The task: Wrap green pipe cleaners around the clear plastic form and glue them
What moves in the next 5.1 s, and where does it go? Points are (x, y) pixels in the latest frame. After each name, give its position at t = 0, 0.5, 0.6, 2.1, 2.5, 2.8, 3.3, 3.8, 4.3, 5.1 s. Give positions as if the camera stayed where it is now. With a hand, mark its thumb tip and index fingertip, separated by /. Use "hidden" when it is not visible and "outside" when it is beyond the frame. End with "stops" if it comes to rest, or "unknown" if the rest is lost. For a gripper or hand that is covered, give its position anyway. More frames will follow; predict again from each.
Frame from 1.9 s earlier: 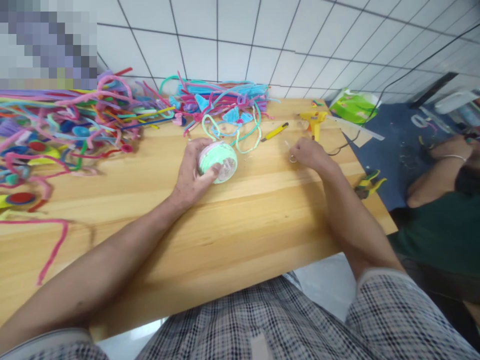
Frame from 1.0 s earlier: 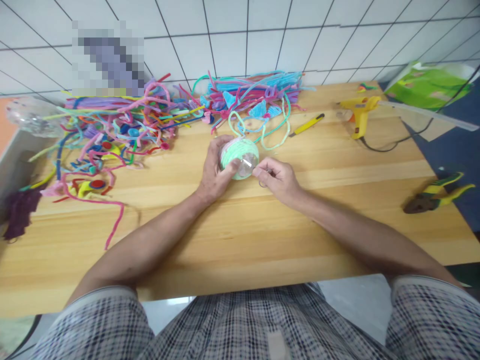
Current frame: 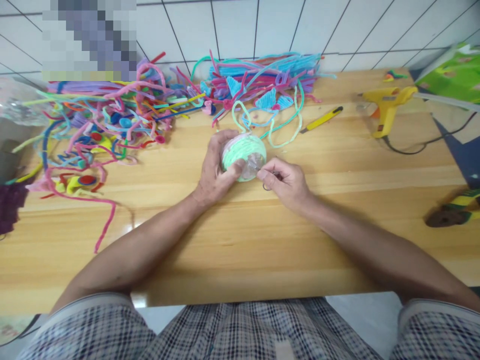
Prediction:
small metal scissors: (261, 177) (262, 176) (262, 176) (262, 177) (262, 177) (262, 177) (262, 177) (263, 177) (264, 177) (314, 145)
right hand: (254, 172)/(262, 181) (254, 172)/(262, 181) (255, 172)/(262, 180) (254, 171)/(262, 181) (254, 173)/(263, 182) (254, 173)/(263, 182) (253, 172)/(263, 182) (254, 173)/(265, 182) (253, 172)/(266, 181) (311, 142)/(313, 151)

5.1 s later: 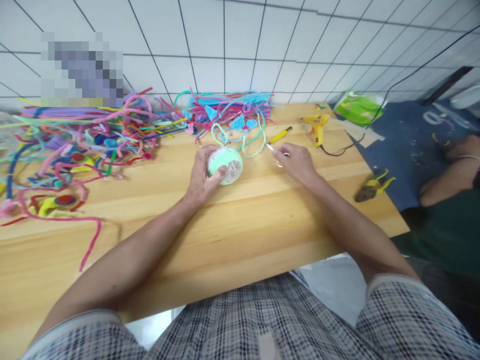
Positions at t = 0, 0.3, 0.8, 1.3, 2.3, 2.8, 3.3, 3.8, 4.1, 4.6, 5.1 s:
clear plastic form wrapped in green pipe cleaners: (226, 165) (225, 165) (225, 165) (226, 167) (220, 159) (233, 166) (238, 169) (235, 171) (237, 171) (241, 173) (241, 174)
small metal scissors: (277, 155) (295, 155) (292, 156) (291, 153) (294, 156) stops
left hand: (227, 170)/(219, 151) (226, 169)/(219, 151) (226, 169)/(220, 152) (225, 170)/(218, 151) (201, 146)/(211, 147) (219, 153)/(229, 153) (225, 162)/(226, 152) (228, 172)/(226, 157) (233, 175)/(229, 157) (232, 182)/(236, 159) (238, 190)/(236, 158)
right hand: (274, 152)/(276, 159) (291, 151)/(293, 153) (293, 153)/(293, 172) (285, 157)/(283, 171) (271, 164)/(276, 176) (259, 163)/(255, 148) (249, 162)/(249, 158) (248, 168)/(245, 161) (248, 166)/(240, 156) (251, 163)/(237, 155) (252, 163)/(237, 155)

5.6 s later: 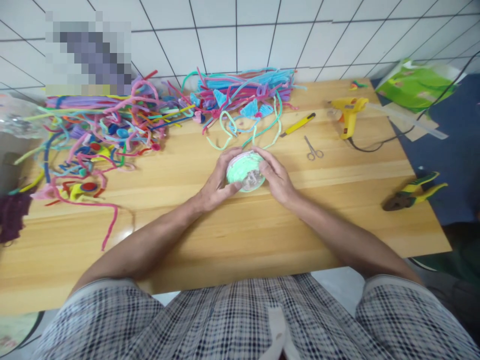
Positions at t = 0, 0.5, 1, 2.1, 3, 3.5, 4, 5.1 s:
light green pipe cleaner: (278, 135) (278, 135) (274, 120) (239, 146) (259, 153) (258, 134) (262, 127) (276, 113)
left hand: (240, 189)/(241, 152) (241, 184)/(240, 151) (221, 166)/(229, 148) (239, 156)/(240, 138) (238, 173)/(234, 185) (240, 151)/(235, 116) (245, 142)/(235, 156) (263, 151)/(249, 167)
right hand: (258, 161)/(246, 149) (262, 160)/(250, 153) (254, 138)/(258, 143) (242, 145)/(249, 157) (275, 139)/(281, 150) (263, 125)/(270, 134) (268, 109)/(273, 124) (292, 47)/(276, 110)

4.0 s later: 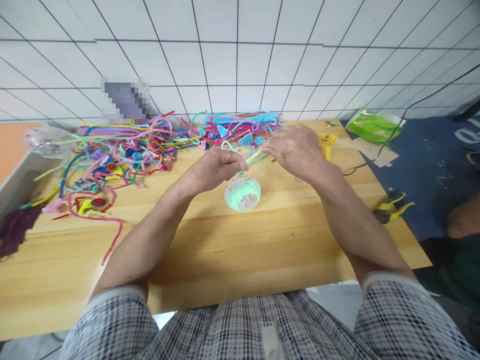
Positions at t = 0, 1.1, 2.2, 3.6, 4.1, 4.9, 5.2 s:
light green pipe cleaner: (256, 155) (264, 147) (263, 197) (253, 176) (248, 168) (255, 137) (330, 196)
left hand: (243, 166)/(234, 177) (256, 173)/(246, 186) (241, 143)/(224, 154) (205, 120)/(202, 138) (212, 122)/(210, 138) (216, 129)/(219, 133) (242, 140)/(244, 145)
right hand: (260, 142)/(265, 152) (272, 113)/(265, 144) (229, 172)/(249, 192) (235, 173)/(254, 186) (242, 172)/(253, 182) (281, 134)/(279, 133) (253, 162)/(256, 157)

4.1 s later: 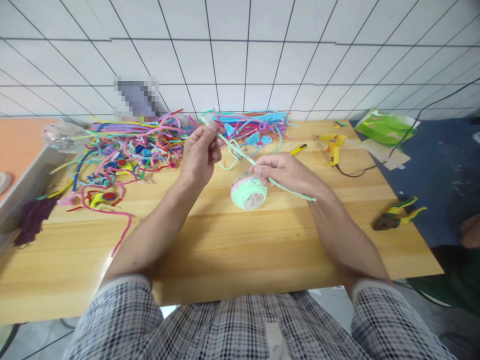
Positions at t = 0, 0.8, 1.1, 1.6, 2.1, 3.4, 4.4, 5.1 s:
light green pipe cleaner: (256, 166) (264, 135) (341, 195) (347, 218) (364, 227) (295, 208) (277, 174) (277, 173)
left hand: (221, 120)/(219, 135) (225, 127)/(228, 131) (252, 137)/(253, 143) (282, 193)/(275, 209) (279, 225)/(279, 237) (280, 252)/(268, 257) (253, 200)/(244, 172) (254, 202)/(242, 173)
right hand: (250, 170)/(261, 180) (292, 133)/(289, 131) (263, 160)/(265, 155) (280, 193)/(278, 187) (276, 221)/(279, 219) (283, 222)/(282, 221) (268, 186)/(279, 191) (258, 186)/(264, 185)

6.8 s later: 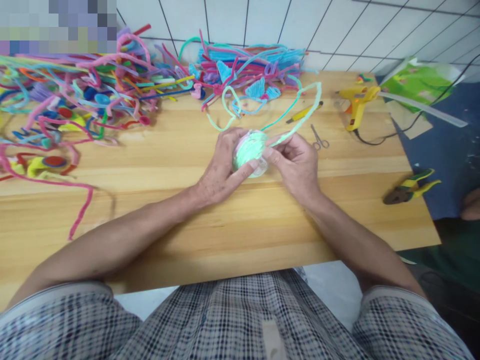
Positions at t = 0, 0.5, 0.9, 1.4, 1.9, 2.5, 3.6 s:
light green pipe cleaner: (303, 120) (295, 121) (299, 115) (294, 115) (295, 121) (278, 156) (280, 155)
left hand: (255, 170)/(250, 133) (252, 165)/(245, 134) (251, 164)/(246, 133) (254, 165)/(248, 135) (258, 170)/(249, 135) (253, 166)/(243, 137) (248, 160)/(238, 137)
right hand: (258, 147)/(264, 147) (263, 146)/(273, 149) (264, 151)/(265, 144) (258, 154)/(262, 156) (257, 152)/(266, 158) (256, 155)/(260, 159) (260, 153)/(260, 155)

